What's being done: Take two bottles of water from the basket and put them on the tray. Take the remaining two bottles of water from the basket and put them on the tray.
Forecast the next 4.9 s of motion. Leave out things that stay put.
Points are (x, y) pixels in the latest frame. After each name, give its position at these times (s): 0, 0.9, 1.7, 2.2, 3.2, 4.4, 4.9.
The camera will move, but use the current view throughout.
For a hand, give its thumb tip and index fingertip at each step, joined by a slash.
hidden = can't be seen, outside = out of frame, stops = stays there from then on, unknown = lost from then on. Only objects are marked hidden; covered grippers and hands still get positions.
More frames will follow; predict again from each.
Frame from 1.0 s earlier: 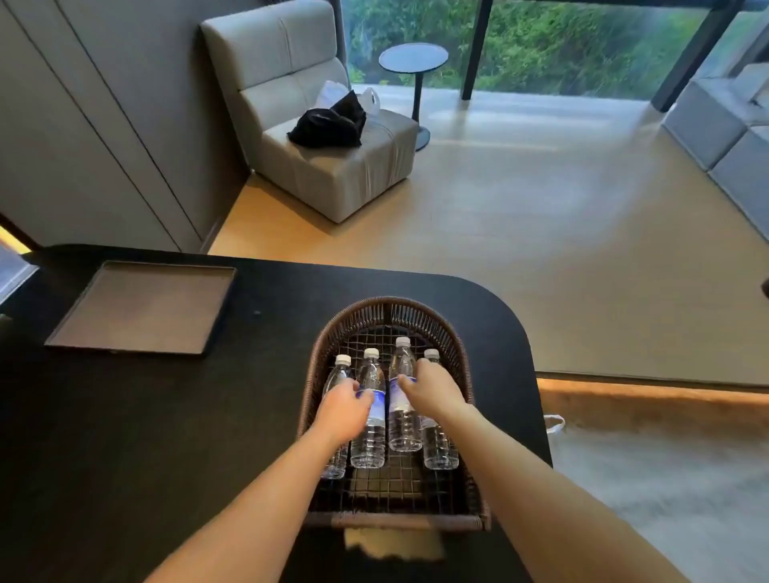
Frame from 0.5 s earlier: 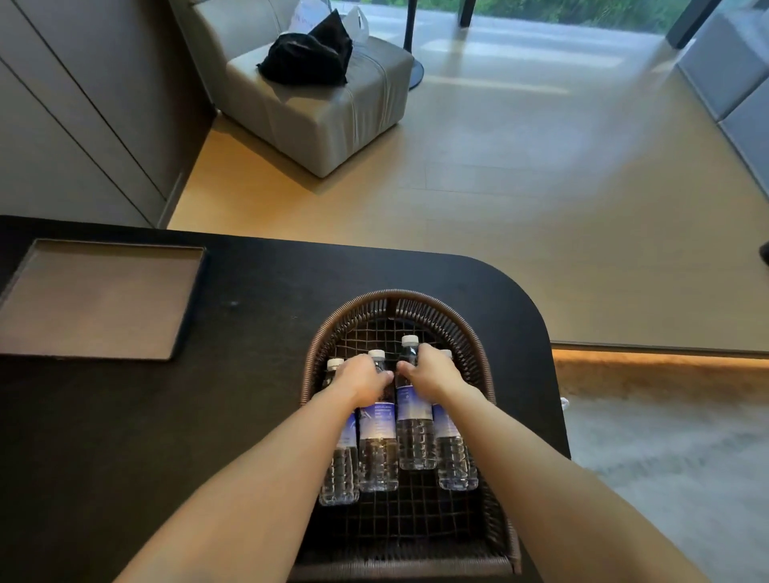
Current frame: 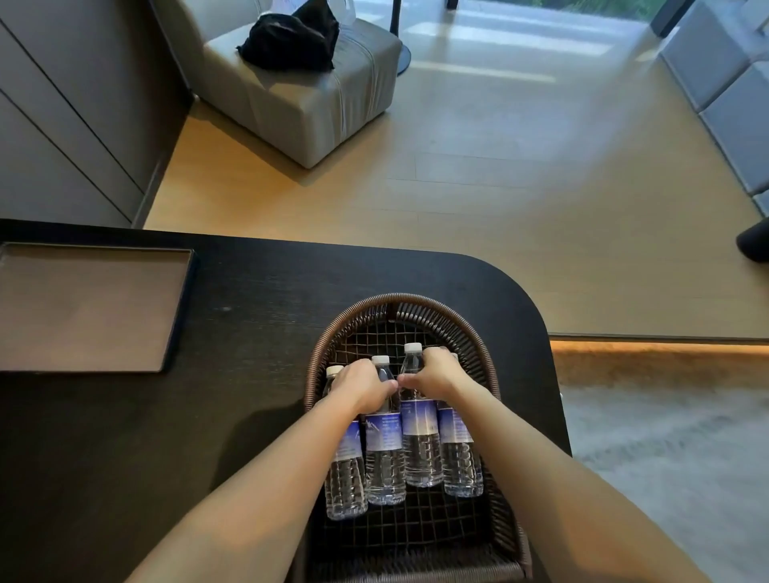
water bottle with blue label: (383, 433) (377, 483) outside outside outside outside outside
water bottle with blue label: (419, 417) (438, 488) outside (48, 468) (30, 239) (39, 245) (39, 245)
left hand: (395, 382)/(375, 381) (393, 478)/(389, 458) outside outside outside outside (203, 581)/(200, 540)
right hand: (396, 378)/(415, 374) (424, 496)/(447, 458) outside outside outside (40, 379)/(104, 348) outside/(318, 558)

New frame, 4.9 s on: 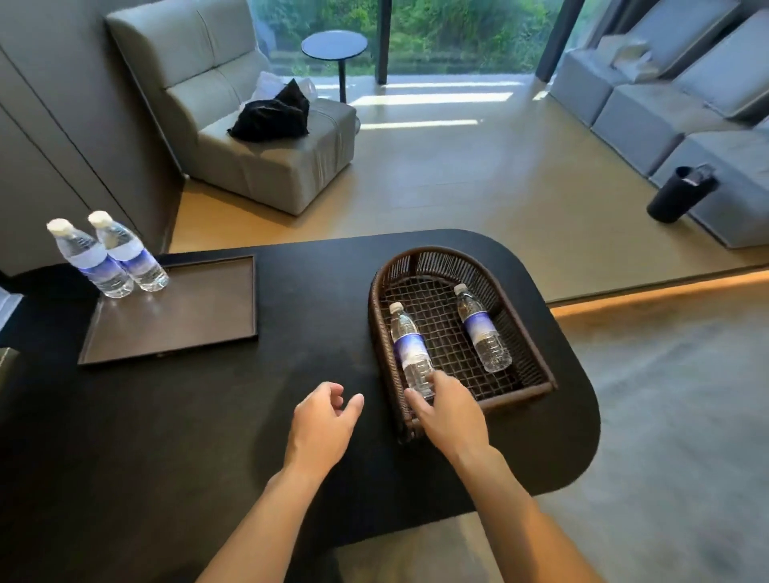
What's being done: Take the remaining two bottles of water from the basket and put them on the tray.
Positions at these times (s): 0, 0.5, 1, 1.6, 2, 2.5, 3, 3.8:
water bottle with blue label: (412, 351) (412, 351) (412, 351) (424, 350) (429, 346) (448, 352) (379, 379) (70, 349)
water bottle with blue label: (482, 328) (482, 328) (482, 328) (465, 328) (473, 325) (502, 339) (460, 374) (151, 324)
left hand: (359, 395)/(343, 387) (443, 323)/(418, 324) (419, 320)/(389, 321) (434, 318)/(412, 326) (441, 316)/(427, 319) (466, 341)/(446, 326) (395, 366)/(376, 334) (95, 340)/(73, 323)
right hand: (406, 389)/(422, 381) (467, 320)/(483, 319) (449, 306)/(470, 304) (439, 312)/(456, 314) (451, 313)/(463, 308) (484, 345)/(501, 321) (436, 370)/(457, 332) (151, 332)/(181, 295)

